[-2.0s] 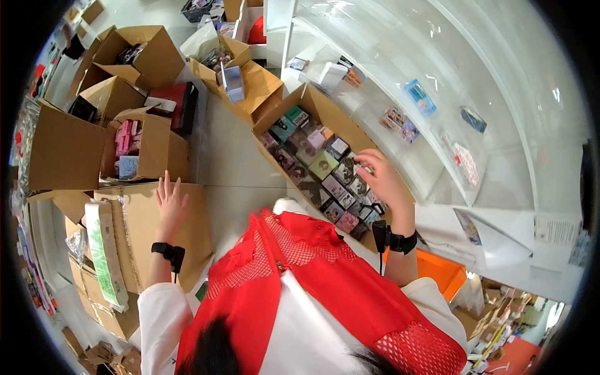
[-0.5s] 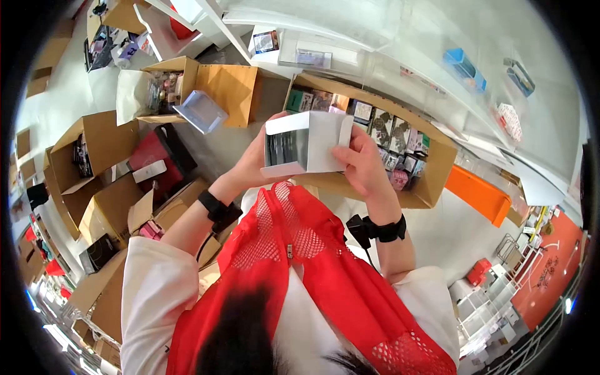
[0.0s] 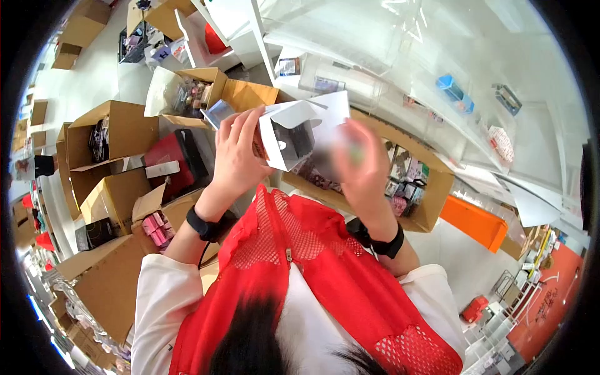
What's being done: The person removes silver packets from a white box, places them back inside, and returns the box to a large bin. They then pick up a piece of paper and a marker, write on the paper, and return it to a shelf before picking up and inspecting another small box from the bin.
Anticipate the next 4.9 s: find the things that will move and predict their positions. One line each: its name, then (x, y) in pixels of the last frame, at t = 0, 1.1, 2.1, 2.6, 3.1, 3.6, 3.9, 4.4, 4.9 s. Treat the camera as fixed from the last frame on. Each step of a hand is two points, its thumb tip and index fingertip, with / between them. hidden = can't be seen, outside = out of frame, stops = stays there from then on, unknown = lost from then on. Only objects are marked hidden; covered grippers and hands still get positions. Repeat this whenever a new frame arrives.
white carton with orange label: (295, 134) (155, 310) (208, 263) (219, 268) (222, 274) (220, 270) (218, 270) (221, 262) (224, 259)
bunch of silver packets: (295, 139) (205, 248) (217, 173) (237, 188) (239, 189) (240, 185) (241, 186) (242, 180) (247, 179)
left hand: (273, 159)/(261, 107) (187, 240)/(153, 217) (212, 197)/(229, 192) (219, 199)/(235, 196) (225, 200)/(243, 197) (229, 198)/(242, 191) (225, 191)/(244, 189) (229, 184)/(245, 180) (233, 187)/(244, 182)
right hand: (337, 145)/(349, 124) (240, 264)/(253, 256) (239, 203)/(246, 187) (269, 203)/(268, 197) (255, 204)/(265, 191) (254, 202)/(260, 188) (252, 202)/(259, 186) (247, 201)/(257, 182) (254, 199)/(264, 182)

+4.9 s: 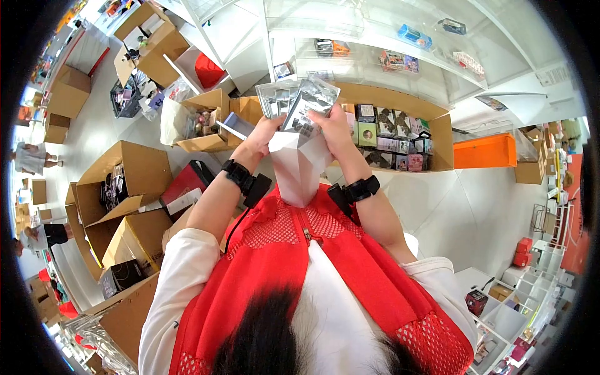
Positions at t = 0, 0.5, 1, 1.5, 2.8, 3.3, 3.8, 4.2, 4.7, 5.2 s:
white carton with orange label: (298, 167) (299, 167) (299, 168) (299, 168) (304, 165) (284, 128) (264, 122) (264, 122) (257, 98) (266, 115)
bunch of silver packets: (298, 103) (299, 103) (299, 105) (293, 102) (329, 167) (289, 122) (262, 123) (262, 124) (259, 101) hidden
lilac printed packet: (321, 75) (321, 75) (321, 75) (321, 75) (321, 75) (321, 75) (321, 75) (318, 77) (284, 69) (277, 103)
left hand: (287, 114)/(293, 116) (285, 112)/(295, 116) (280, 109)/(291, 112) (275, 106)/(292, 108) (292, 192)/(301, 138) (278, 151)/(266, 111) (261, 138)/(246, 122) (262, 135)/(251, 122) (252, 113)/(241, 95) (266, 131)/(247, 99)
right hand: (309, 113)/(313, 100) (311, 113)/(317, 100) (313, 114)/(317, 100) (307, 121)/(308, 107) (339, 155)/(332, 151) (308, 121)/(298, 106) (321, 76)/(321, 71) (325, 81)/(324, 73) (291, 70)/(287, 60) (275, 95)/(283, 79)

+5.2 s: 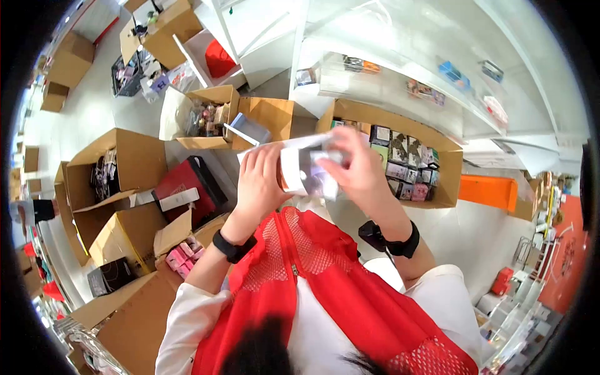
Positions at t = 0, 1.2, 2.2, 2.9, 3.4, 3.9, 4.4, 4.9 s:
white carton with orange label: (300, 167) (485, 252) (492, 242) (483, 234) (469, 218) (447, 214) (427, 223) (432, 193)
left hand: (296, 184)/(280, 145) (471, 273)/(494, 245) (482, 260)/(502, 238) (481, 245)/(510, 214) (473, 231)/(503, 194) (455, 222)/(473, 199) (439, 222)/(441, 208) (447, 191)/(449, 173)
right hand: (323, 160)/(334, 135) (493, 267)/(507, 253) (503, 256)/(516, 241) (505, 243)/(507, 220) (488, 227)/(492, 205) (458, 221)/(474, 203) (446, 219)/(444, 219) (438, 196)/(435, 186)

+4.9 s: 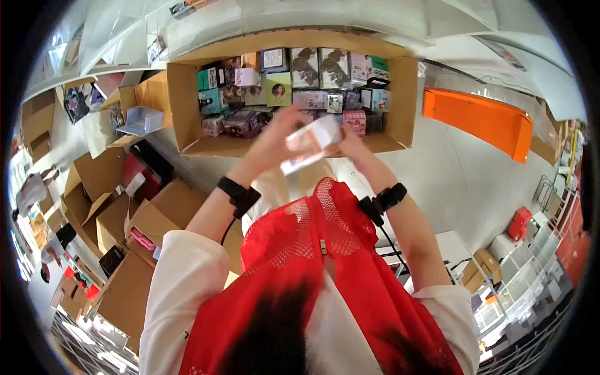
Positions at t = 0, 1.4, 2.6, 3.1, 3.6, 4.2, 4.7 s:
white carton with orange label: (311, 144) (276, 124) (255, 97) (260, 94) stops
left hand: (306, 152)/(307, 116) (238, 132)/(248, 112) (247, 127)/(245, 115) (236, 126)/(236, 115) (247, 123)/(248, 115) (236, 108)/(238, 100) (214, 58)/(223, 43)
right hand: (325, 149)/(332, 127) (274, 121)/(261, 116) (266, 96)/(253, 90) (288, 106)/(294, 106) (306, 119)/(312, 121) (330, 115)/(338, 124) (429, 177)/(418, 188)

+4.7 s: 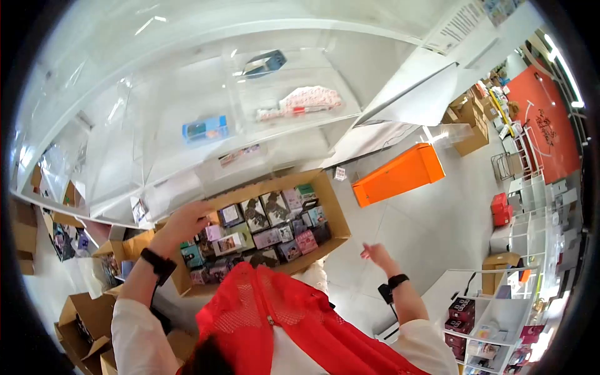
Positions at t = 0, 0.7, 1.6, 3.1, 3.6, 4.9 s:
white and red marker: (291, 112) hidden (451, 112) (437, 109) (432, 105) (419, 193)
paper with red numbers: (309, 98) (309, 98) (309, 98) (301, 101) (253, 72) (312, 120)
red marker cap: hidden hidden hidden (260, 124) hidden (337, 268)
left hand: (209, 219)/(210, 210) (300, 112)/(291, 115) (440, 133)/(431, 127) (297, 120)/(274, 124) (161, 193)/(167, 200) (349, 234)/(349, 245)
right hand: (364, 243)/(363, 255) (435, 177)/(431, 184) (438, 115)/(439, 117) (408, 106)/(434, 87) (416, 104)/(443, 83) (423, 211)/(414, 208)

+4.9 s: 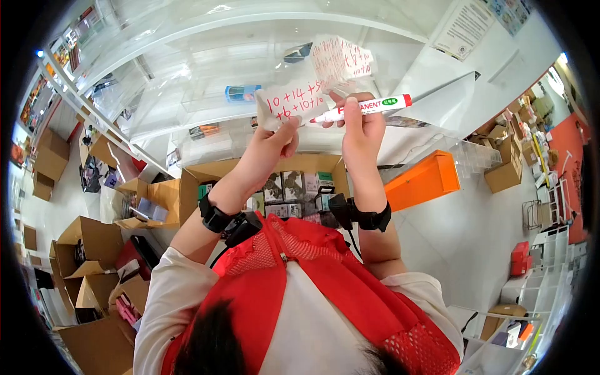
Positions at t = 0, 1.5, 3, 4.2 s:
white and red marker: (362, 109) (366, 117) (452, 172) (433, 109)
paper with red numbers: (314, 82) (308, 93) (344, 67) (325, 92)
red marker cap: (284, 150) (282, 159) (311, 91) hidden
left hand: (294, 119)/(297, 134) (287, 125)/(295, 140) (319, 73)/(318, 81) (281, 82)/(271, 90)
right hand: (345, 100)/(340, 100) (340, 108)/(344, 113) (446, 166)/(449, 164) (427, 109)/(427, 106)

